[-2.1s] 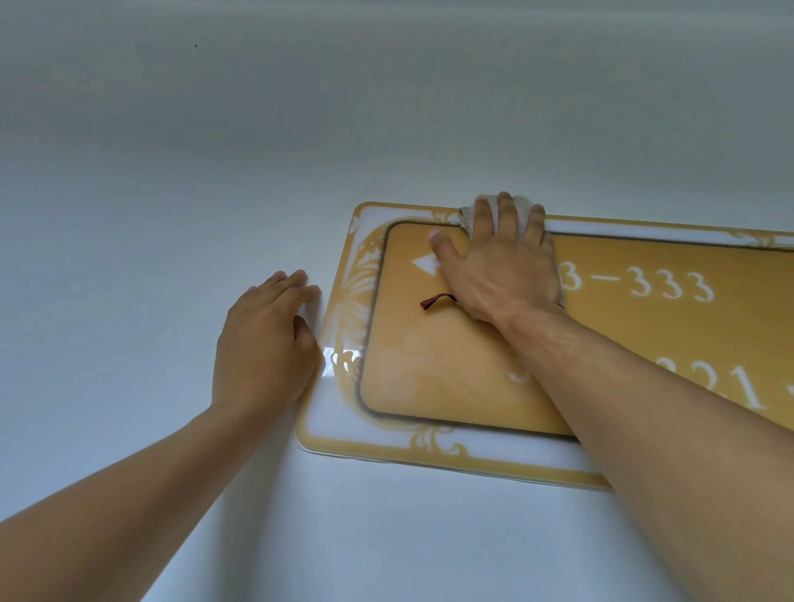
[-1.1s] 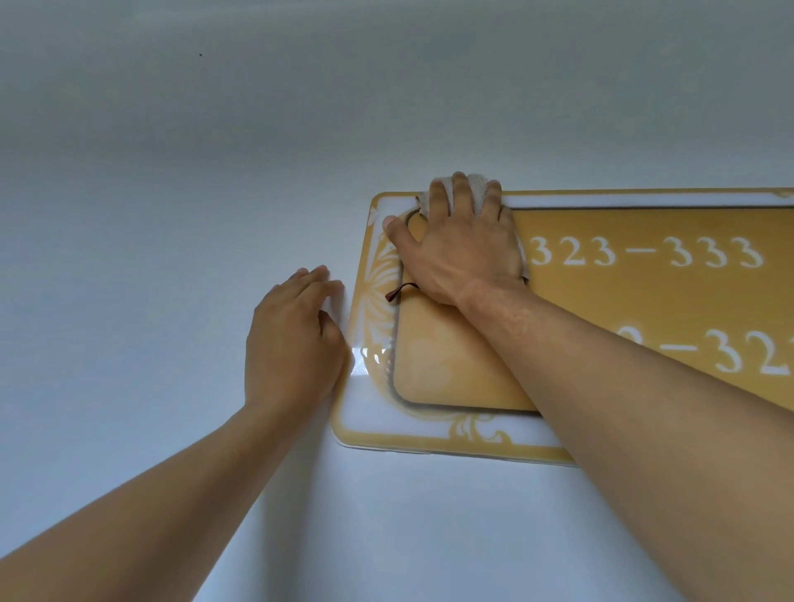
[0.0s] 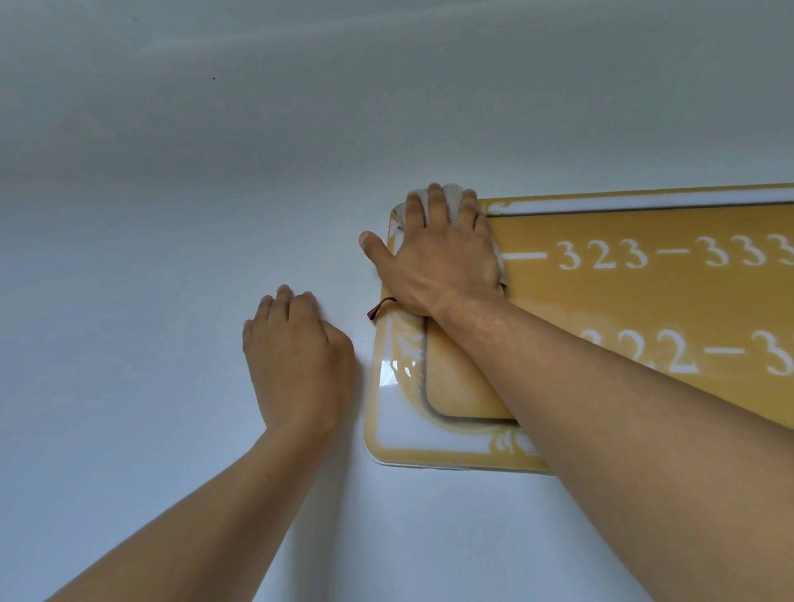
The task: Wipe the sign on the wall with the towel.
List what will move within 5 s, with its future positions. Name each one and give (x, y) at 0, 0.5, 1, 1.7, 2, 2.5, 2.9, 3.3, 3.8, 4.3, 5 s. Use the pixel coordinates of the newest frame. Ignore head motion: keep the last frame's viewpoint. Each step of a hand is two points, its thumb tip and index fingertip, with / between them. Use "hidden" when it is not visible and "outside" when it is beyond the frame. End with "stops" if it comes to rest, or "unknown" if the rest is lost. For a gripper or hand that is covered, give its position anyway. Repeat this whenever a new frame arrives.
beige towel with red tag: (447, 242) (377, 257) (368, 258) (370, 290) (366, 319) (369, 348) (373, 356) (369, 360) (372, 363) (377, 365) (414, 370)
left hand: (305, 328)/(309, 310) (305, 345)/(319, 330) (303, 343)/(314, 331) (309, 349)/(304, 301) (301, 383)/(307, 343) (284, 415)/(294, 365) (279, 421)/(290, 364) (278, 426)/(292, 362) (277, 425)/(290, 360) (275, 432)/(290, 364) (265, 421)/(287, 364)
right hand: (371, 235)/(420, 193) (296, 261)/(344, 212) (313, 260)/(339, 214) (316, 287)/(357, 232) (319, 324)/(362, 254) (313, 351)/(354, 280) (317, 354)/(333, 284) (336, 354)/(354, 279) (345, 362)/(366, 279) (350, 362)/(376, 280) (388, 380)/(408, 280)

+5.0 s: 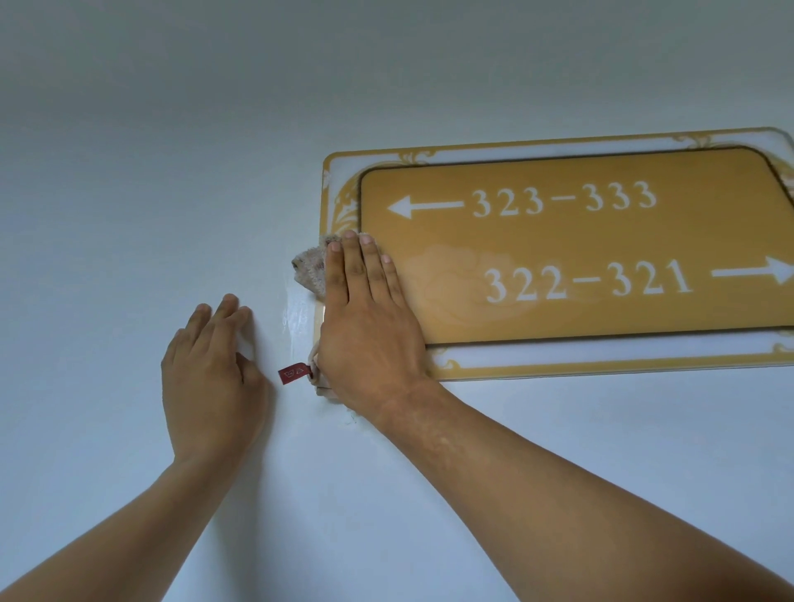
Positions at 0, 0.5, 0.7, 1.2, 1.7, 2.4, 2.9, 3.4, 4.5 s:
beige towel with red tag: (350, 313) (348, 310) (351, 308) (352, 311) (373, 309) (403, 308) (416, 305) (462, 303) (530, 304)
left hand: (226, 365)/(239, 315) (237, 364)/(238, 317) (247, 346)/(232, 298) (287, 361)/(284, 316) (271, 359)/(286, 315) (272, 364)/(284, 315) (366, 351)/(345, 296) (350, 354)/(345, 300) (461, 355)/(439, 308)
right hand: (329, 322)/(340, 236) (312, 309)/(319, 242) (318, 313)/(323, 242) (321, 315)/(322, 245) (345, 315)/(342, 244) (380, 311)/(370, 244) (393, 308)/(384, 238) (440, 305)/(434, 234) (510, 304)/(502, 233)

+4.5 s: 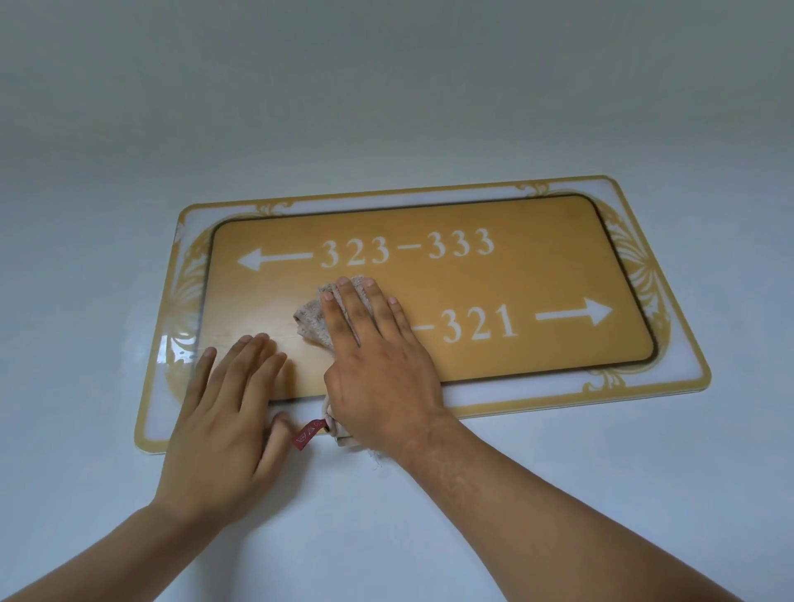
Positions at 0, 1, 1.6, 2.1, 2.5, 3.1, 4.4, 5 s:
beige towel with red tag: (360, 355) (385, 350) (407, 346) (411, 347) (433, 343) (478, 341) (534, 338) (557, 336)
left hand: (284, 412)/(277, 361) (338, 373)/(324, 322) (368, 365)/(347, 317) (378, 366)/(358, 315) (402, 365)/(380, 317) (453, 373)/(422, 320) (508, 368)/(474, 323) (532, 366)/(501, 321)
right hand: (338, 357)/(333, 287) (360, 352)/(354, 283) (382, 348)/(375, 282) (389, 348)/(381, 281) (410, 345)/(402, 279) (455, 342)/(446, 277) (513, 337)/(501, 274) (538, 337)/(524, 272)

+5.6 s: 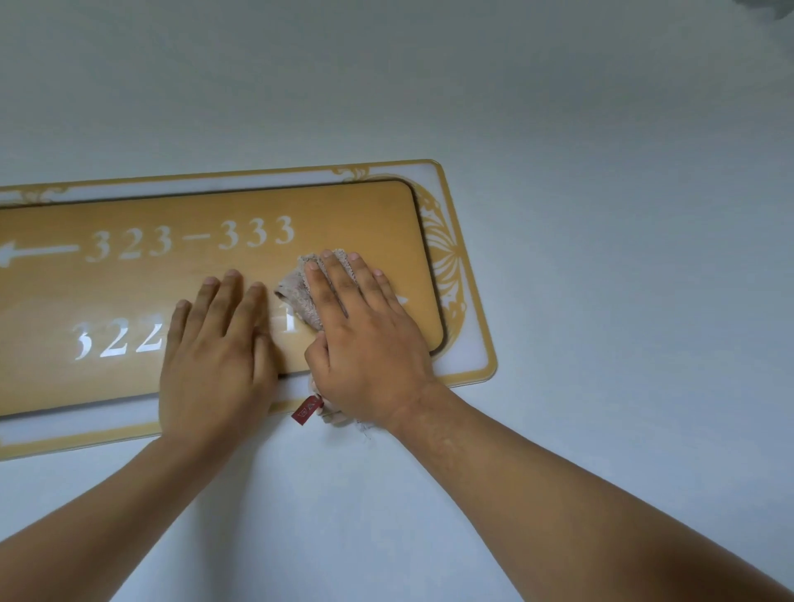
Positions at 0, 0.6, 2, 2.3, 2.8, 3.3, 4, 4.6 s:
beige towel with red tag: (345, 330) (350, 329) (385, 328) (399, 324) (441, 318) (462, 311) (496, 297) (500, 296)
left hand: (260, 333)/(256, 289) (257, 339)/(255, 289) (255, 341)/(252, 296) (256, 340)/(251, 297) (258, 339)/(253, 298) (258, 340)/(252, 298) (258, 343)/(252, 300) (256, 347)/(253, 305)
right hand: (323, 331)/(317, 263) (327, 331)/(320, 262) (370, 329)/(358, 265) (385, 324)/(372, 263) (429, 316)/(415, 255) (452, 308)/(437, 247) (490, 289)/(490, 236) (502, 291)/(518, 242)

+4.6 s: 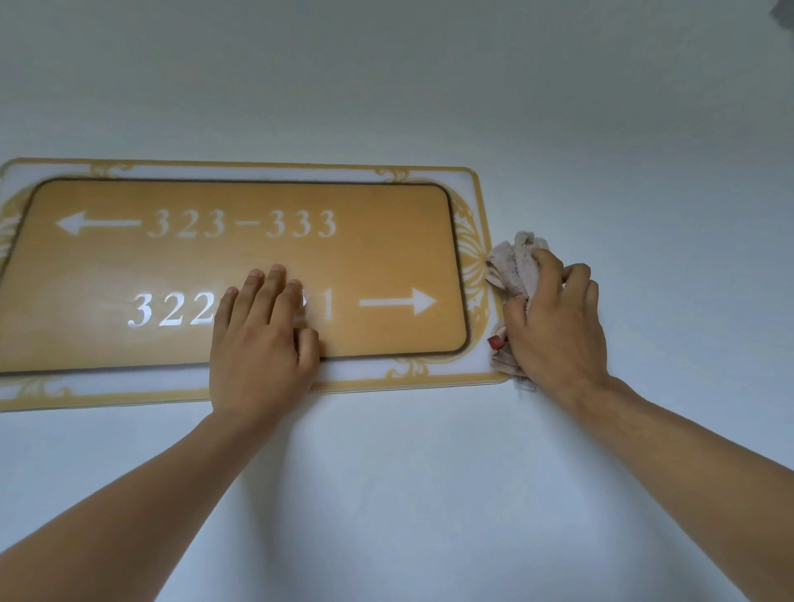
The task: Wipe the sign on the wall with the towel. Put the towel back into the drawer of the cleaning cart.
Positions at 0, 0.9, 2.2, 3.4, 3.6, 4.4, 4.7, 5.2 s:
beige towel with red tag: (521, 304) (429, 334) (323, 550) outside outside hidden hidden hidden
left hand: (295, 329)/(293, 290) (361, 277)/(378, 320) (223, 429)/(223, 436) (76, 565)/(103, 561) (185, 536)/(201, 546) outside unknown
right hand: (524, 301)/(543, 255) (424, 315)/(439, 268) (410, 424)/(415, 411) (389, 495)/(405, 549) (466, 489)/(472, 520) unknown

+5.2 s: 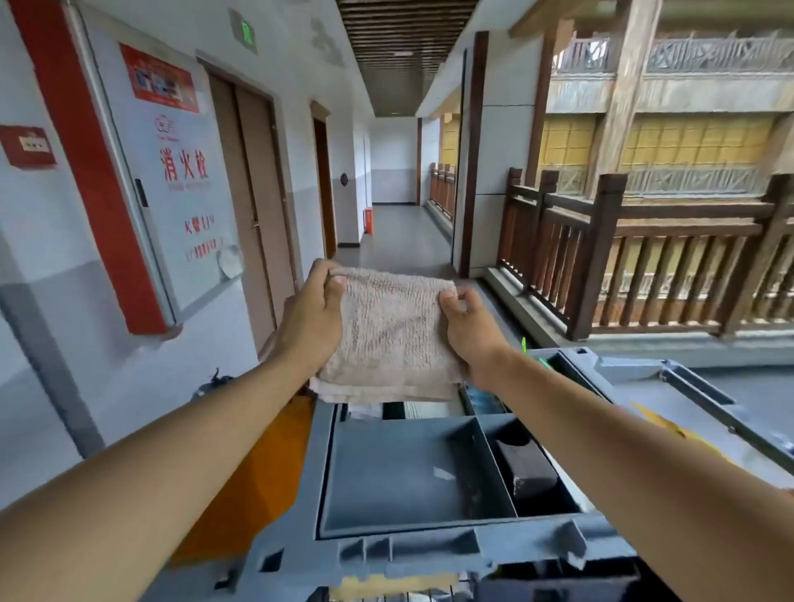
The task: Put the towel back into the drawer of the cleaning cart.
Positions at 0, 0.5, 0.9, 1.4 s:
beige towel with red tag: (388, 336) (407, 440) (415, 476) (412, 485)
left hand: (337, 274)/(349, 278) (368, 392)/(370, 403) (378, 434)/(379, 445) (379, 446)/(377, 454)
right hand: (445, 290)/(439, 304) (451, 402)/(445, 413) (451, 431)/(449, 443) (445, 444)/(446, 449)

